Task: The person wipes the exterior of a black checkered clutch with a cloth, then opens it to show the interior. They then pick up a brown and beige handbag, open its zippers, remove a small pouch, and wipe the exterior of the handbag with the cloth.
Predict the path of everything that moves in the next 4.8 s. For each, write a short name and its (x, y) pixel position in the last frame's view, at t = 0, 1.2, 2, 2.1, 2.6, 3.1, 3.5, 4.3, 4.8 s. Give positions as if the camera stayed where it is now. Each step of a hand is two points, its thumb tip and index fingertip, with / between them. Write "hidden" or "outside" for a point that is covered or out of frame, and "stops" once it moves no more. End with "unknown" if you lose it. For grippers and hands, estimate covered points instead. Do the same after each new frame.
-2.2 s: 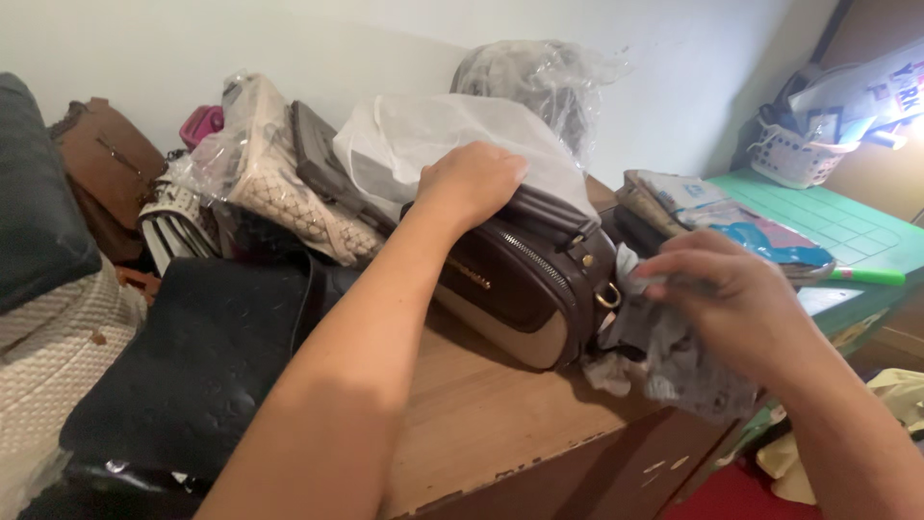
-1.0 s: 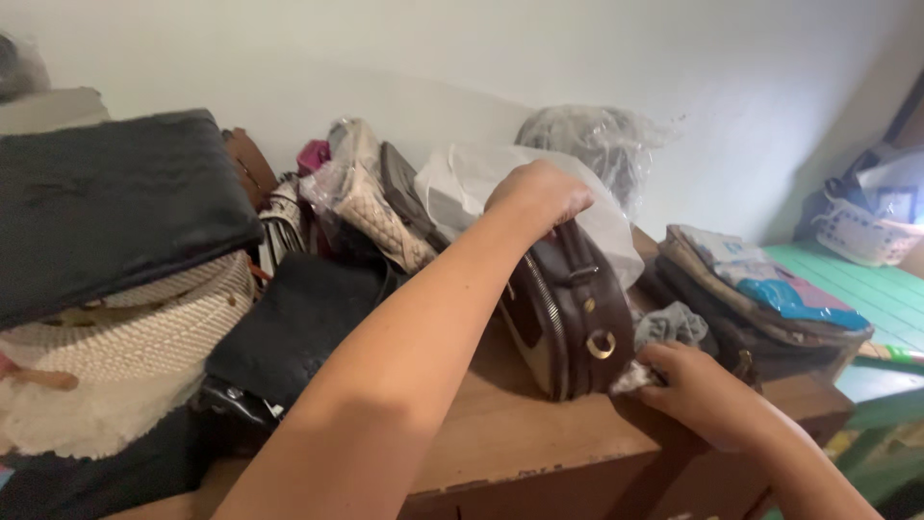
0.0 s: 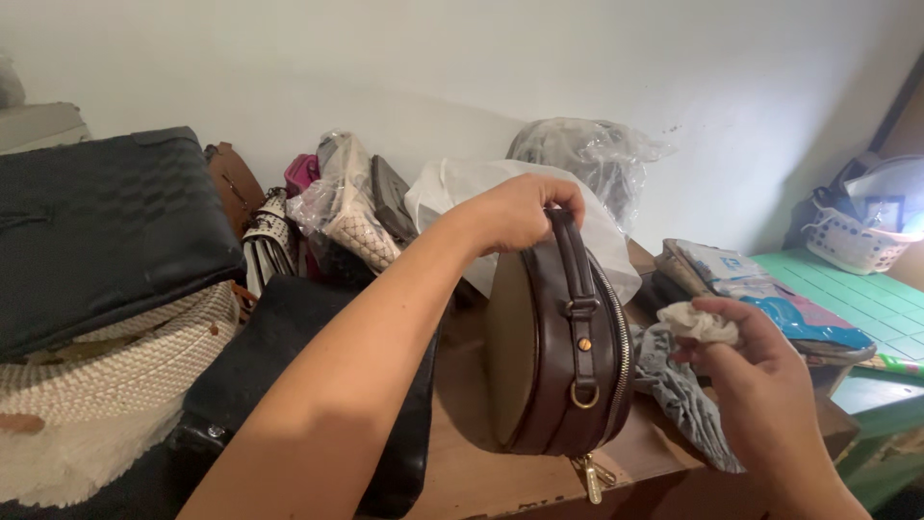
crumpled white wipe: (697, 324) (632, 315) (636, 320) (636, 318) (637, 310) stops
left hand: (554, 241)/(567, 233) (577, 245)/(565, 233) (565, 243)/(559, 228) (564, 243)/(557, 229) (563, 244)/(556, 227) (563, 240)/(555, 225) (566, 241)/(558, 227) (560, 242)/(555, 226) (560, 246)/(556, 230)
right hand: (704, 348)/(697, 307) (604, 316)/(634, 280) (600, 316)/(610, 315) (603, 312)/(619, 314) (604, 296)/(619, 304) (600, 307)/(612, 309) (599, 307)/(610, 308) (597, 305)/(615, 313) (589, 306)/(607, 314)

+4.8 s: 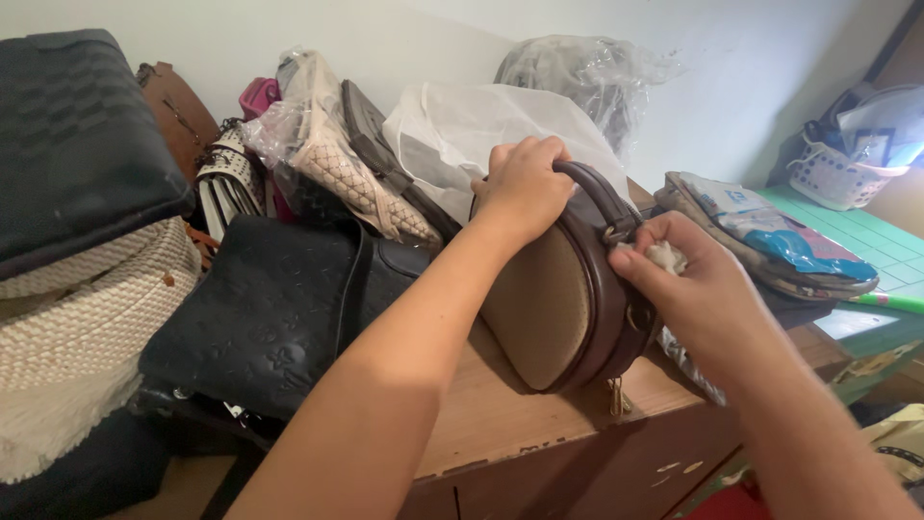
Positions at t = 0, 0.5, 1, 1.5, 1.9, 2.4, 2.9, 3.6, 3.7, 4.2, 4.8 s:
brown and beige handbag: (567, 292) (569, 293) (568, 294) (571, 293) (570, 296) (566, 294) (569, 294) (552, 290) (549, 292) (554, 291) (567, 293)
grey patterned cloth: (684, 361) (684, 361) (684, 361) (684, 361) (684, 361) (684, 361) (717, 340) (632, 321) (619, 310) (626, 309) (701, 330)
crumpled white wipe: (664, 257) (667, 259) (665, 254) (724, 274) (661, 268) (667, 305) hidden hidden hidden hidden hidden
right hand: (615, 257)/(634, 265) (615, 258)/(639, 262) (621, 256)/(645, 268) (752, 238)/(735, 243) (656, 279)/(662, 259) (691, 292)/(676, 287) (708, 263)/(703, 259) (640, 262)/(656, 240) (615, 269)/(642, 230) (615, 260)/(661, 223) (711, 275)/(694, 241)

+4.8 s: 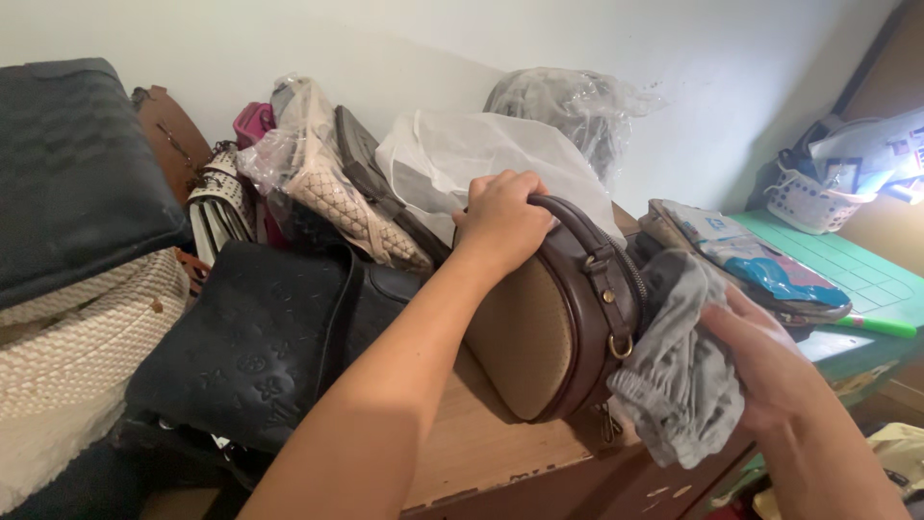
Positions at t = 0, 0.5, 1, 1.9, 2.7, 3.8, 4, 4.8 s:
brown and beige handbag: (553, 318) (544, 321) (542, 318) (528, 319) (515, 307) (517, 309) (520, 311) (526, 317)
grey patterned cloth: (679, 361) (635, 341) (637, 366) (626, 367) (599, 342) (624, 349) (650, 356) (686, 342)
left hand: (551, 221)/(542, 202) (546, 225)/(539, 203) (534, 219)/(538, 196) (519, 215)/(525, 199) (508, 207)/(512, 191) (509, 212)/(511, 195) stops
right hand: (691, 303)/(675, 268) (618, 285)/(613, 256) (631, 361)/(627, 295) (558, 328)/(571, 244) (559, 289)/(588, 225) (568, 297)/(585, 250) (569, 300)/(574, 246) (644, 258)/(628, 245)

